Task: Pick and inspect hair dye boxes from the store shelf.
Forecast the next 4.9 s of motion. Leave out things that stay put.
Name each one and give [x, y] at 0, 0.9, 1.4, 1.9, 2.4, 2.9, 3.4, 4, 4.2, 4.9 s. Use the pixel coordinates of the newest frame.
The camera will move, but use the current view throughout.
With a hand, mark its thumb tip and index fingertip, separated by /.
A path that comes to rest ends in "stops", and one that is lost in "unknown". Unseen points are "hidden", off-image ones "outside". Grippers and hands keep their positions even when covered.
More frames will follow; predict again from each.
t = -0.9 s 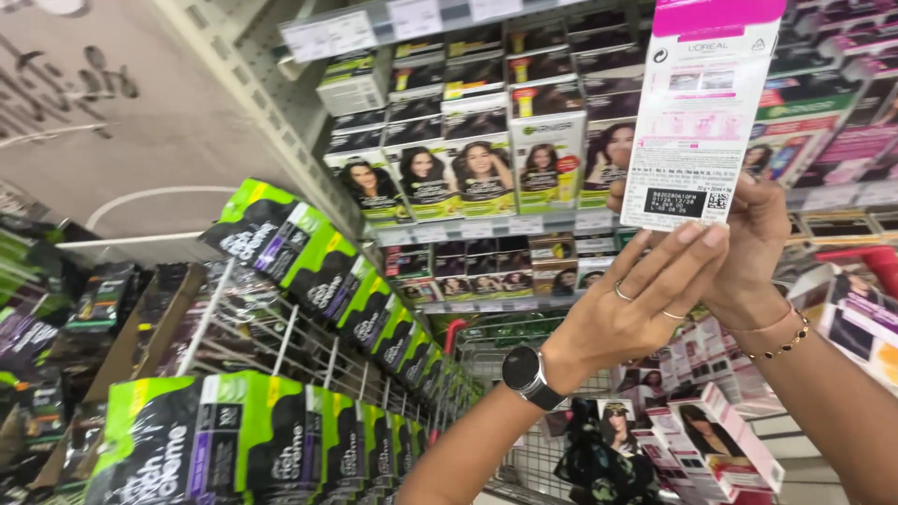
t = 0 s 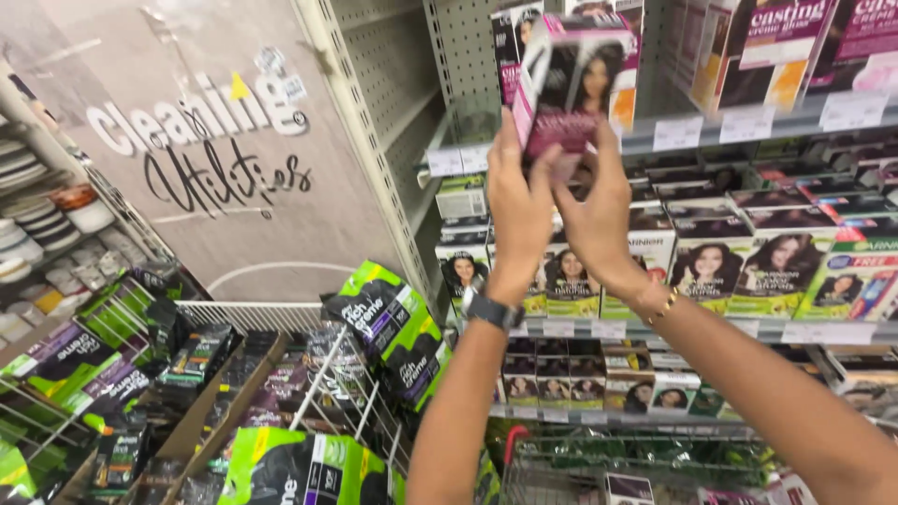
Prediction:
magenta L'Oreal Casting hair dye box: [568, 90] [515, 59] [520, 58] [545, 64] stops
left hand: [554, 150]/[503, 110] [519, 104]/[492, 60] [514, 104]/[492, 62] [695, 76]/[672, 18] outside outside outside outside outside outside
right hand: [552, 170]/[603, 105] [537, 119]/[541, 61] [540, 126]/[529, 92] [715, 72]/[719, 24] outside outside outside outside outside outside

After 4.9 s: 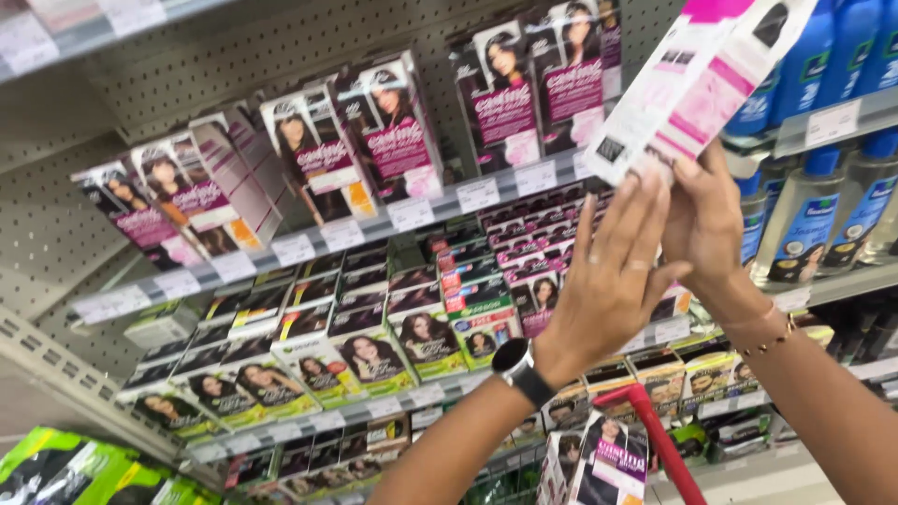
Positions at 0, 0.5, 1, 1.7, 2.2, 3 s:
magenta L'Oreal Casting hair dye box: [697, 81] [462, 225] [235, 296] [28, 243] [64, 213] [46, 233]
left hand: [683, 264]/[654, 187] [489, 378]/[493, 328] [278, 430]/[264, 388] [70, 278]/outside [107, 253]/[39, 211] [104, 264]/[15, 230]
right hand: [684, 160]/[681, 101] [522, 281]/[497, 248] [274, 354]/[293, 292] [92, 277]/[35, 221] [137, 265]/[90, 207] [127, 302]/[81, 270]

